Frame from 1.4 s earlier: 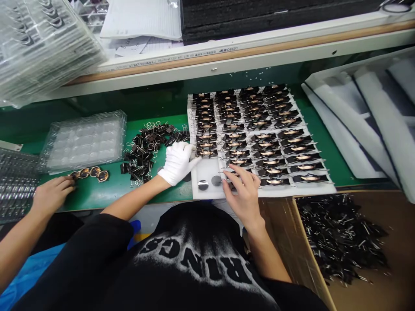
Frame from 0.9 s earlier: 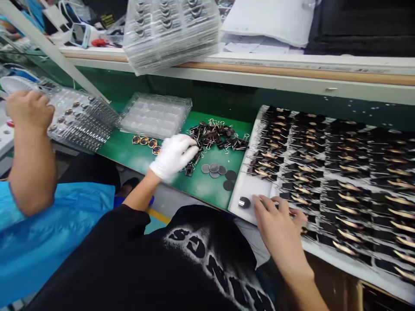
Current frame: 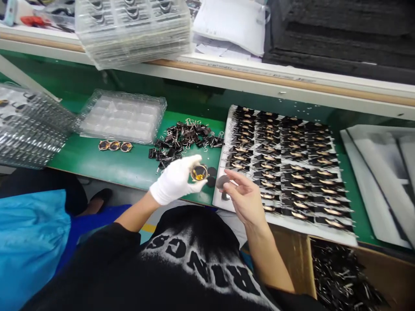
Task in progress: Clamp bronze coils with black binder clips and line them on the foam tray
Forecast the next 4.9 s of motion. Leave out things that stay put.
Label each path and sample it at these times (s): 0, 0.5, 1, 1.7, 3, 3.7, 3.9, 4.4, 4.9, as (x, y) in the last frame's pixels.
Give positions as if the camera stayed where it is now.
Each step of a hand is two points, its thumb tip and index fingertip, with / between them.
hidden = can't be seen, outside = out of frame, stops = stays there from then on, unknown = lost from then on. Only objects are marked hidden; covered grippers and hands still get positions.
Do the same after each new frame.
bronze coil: (199, 173) (230, 189) (227, 198) (220, 193) (244, 187) (233, 181) (234, 183) (246, 189) (243, 193)
dark round disc: (223, 182) (232, 188) (226, 195) (219, 190) (247, 187) (235, 181) (236, 185) (249, 188) (245, 195)
black binder clip: hidden hidden hidden (215, 175) (233, 187) (227, 187) (229, 191) (253, 193) (250, 198)
black binder clip: hidden hidden hidden hidden hidden (221, 172) (219, 173) (224, 178) (230, 189)
left hand: (200, 178)/(197, 157) (233, 198)/(235, 173) (186, 161)/(179, 160) (215, 175)/(218, 169) (211, 161)/(203, 163) (218, 161)/(203, 172) (220, 176)/(208, 179) (219, 177)/(206, 178) (226, 193)/(213, 183)
right hand: (223, 184)/(224, 172) (233, 191)/(233, 184) (226, 197)/(225, 193) (221, 195)/(218, 189) (245, 186)/(244, 182) (234, 183)/(225, 177) (233, 184)/(226, 178) (244, 190)/(238, 187) (239, 196)/(236, 198)

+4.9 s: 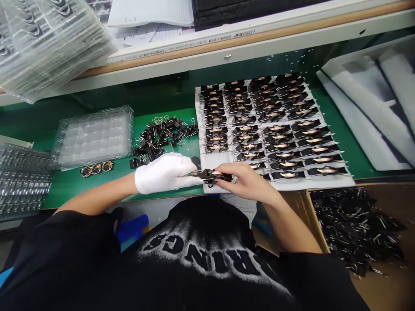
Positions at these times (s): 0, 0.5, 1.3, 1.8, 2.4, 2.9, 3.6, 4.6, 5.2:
bronze coil: (219, 175) (219, 171) (216, 159) (219, 157) (219, 157) (219, 157) (219, 157) (219, 157) hidden
bronze coil: (108, 166) (108, 166) (108, 166) (108, 166) (107, 167) (106, 168) (138, 165) (214, 167) (200, 166)
dark round disc: (214, 180) (214, 180) (214, 180) (214, 180) (214, 180) (214, 180) (194, 174) (216, 167) (203, 167)
black binder clip: (227, 178) (228, 175) (224, 159) (227, 157) (227, 157) (227, 157) (227, 157) (227, 157) hidden
black binder clip: (207, 175) (211, 170) (208, 160) (212, 158) (212, 158) (212, 158) (212, 158) (212, 158) hidden
left hand: (200, 182)/(190, 176) (204, 167)/(199, 169) (207, 164)/(206, 159) (212, 160)/(206, 155) (125, 153)/(126, 148) (114, 171)/(104, 168) (144, 168)/(134, 161) (168, 156)/(161, 157) (180, 144)/(170, 157)
right hand: (215, 179)/(215, 183) (220, 174)/(215, 175) (235, 166)/(237, 154) (250, 167)/(246, 163) (224, 181)/(210, 179) (213, 184)/(214, 184) (198, 178)/(192, 173) (216, 164)/(215, 163) (204, 165)/(205, 161)

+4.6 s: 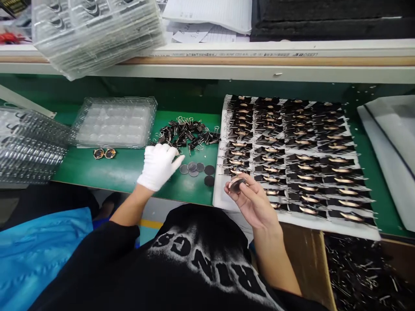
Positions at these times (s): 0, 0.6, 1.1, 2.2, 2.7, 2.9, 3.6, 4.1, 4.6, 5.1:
bronze coil: (236, 185) (228, 181) (249, 185) (261, 178) (261, 186) (252, 187) (243, 188) (248, 189) (248, 191) (252, 194)
dark round disc: (237, 185) (225, 182) (242, 185) (253, 176) (254, 189) (246, 189) (239, 188) (242, 188) (241, 189) (242, 191)
black binder clip: hidden (212, 163) (234, 173) (242, 180) (247, 192) (240, 192) (233, 197) (234, 196) (234, 196) (250, 196)
black binder clip: hidden hidden hidden hidden hidden hidden (230, 172) (230, 171) (229, 170) (229, 184)
left hand: (185, 158)/(177, 158) (205, 152)/(191, 162) (230, 179)/(204, 176) (233, 186)/(213, 186) (181, 152)/(171, 142) (176, 151)/(168, 148) (225, 175)/(216, 171) (230, 180)/(216, 180) (223, 177)/(210, 181) (221, 186)/(202, 184)
right hand: (240, 183)/(236, 180) (229, 181)/(228, 177) (232, 188)/(236, 182) (257, 175)/(254, 171) (266, 182)/(256, 178) (255, 182)/(246, 179) (238, 190)/(229, 182) (242, 188)/(232, 179) (243, 187)/(235, 178) (226, 196)/(231, 194)

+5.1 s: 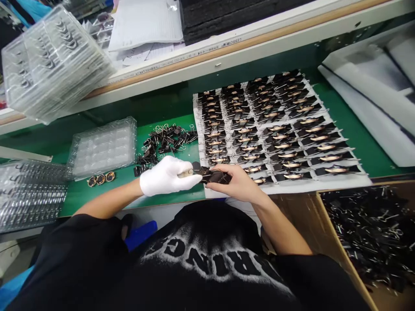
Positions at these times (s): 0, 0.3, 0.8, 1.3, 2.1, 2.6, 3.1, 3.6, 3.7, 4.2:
bronze coil: (110, 176) (110, 176) (110, 176) (110, 176) (110, 176) (110, 176) (110, 176) (118, 176) (121, 175) (124, 175)
black binder clip: (226, 179) (226, 179) (225, 177) (224, 169) hidden hidden hidden hidden hidden hidden
left hand: (197, 177)/(180, 180) (201, 178)/(182, 179) (202, 170)/(199, 173) (206, 176)/(204, 175) (210, 175)/(210, 167) (210, 176)/(204, 173) (116, 177)/(108, 175) (121, 179)/(113, 178) (124, 179)/(116, 177) (128, 173)/(122, 173)
right hand: (206, 185)/(211, 183) (208, 187)/(213, 185) (213, 174)/(213, 174) (233, 181)/(240, 162) (242, 180)/(239, 176) (235, 180)/(232, 176) (215, 184)/(214, 182) (200, 190)/(197, 189) (199, 192)/(196, 191) (198, 197)/(194, 197)

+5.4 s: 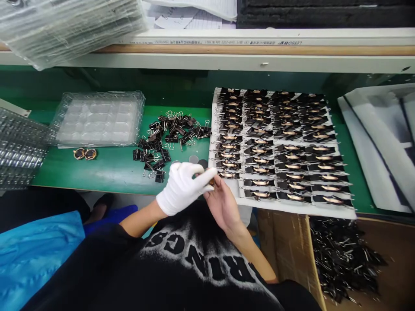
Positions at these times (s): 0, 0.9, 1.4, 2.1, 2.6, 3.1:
bronze coil: (209, 183) (205, 192) (204, 194) (213, 195) (221, 189) (221, 183)
dark round disc: hidden (206, 190) (205, 191) (214, 197) (223, 189) (223, 183)
left hand: (212, 185)/(211, 166) (176, 173)/(175, 163) (169, 151)/(165, 160) (202, 194)/(184, 187) (199, 185)/(182, 189) (192, 176)/(186, 179)
right hand: (220, 176)/(208, 170) (203, 191)/(203, 182) (201, 192)/(202, 185) (205, 204)/(207, 195) (217, 192)/(217, 183) (216, 188)/(219, 175)

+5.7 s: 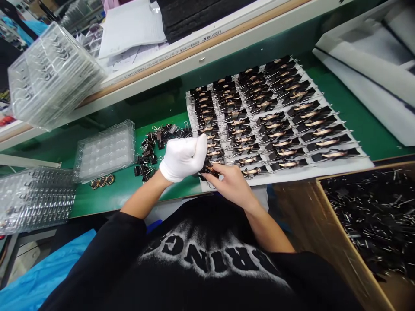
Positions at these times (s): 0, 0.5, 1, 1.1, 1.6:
bronze coil: (211, 171) (209, 171) (196, 174) (206, 168) (219, 170)
black binder clip: (216, 175) (219, 177) (194, 183) hidden hidden
left hand: (206, 139)/(195, 158) (192, 144)/(196, 148) (198, 164)/(200, 153) (206, 172)/(208, 158) (223, 178)/(220, 163)
right hand: (202, 173)/(214, 181) (210, 175)/(209, 171) (199, 199)/(196, 184) (212, 201)/(205, 197) (226, 205)/(220, 202)

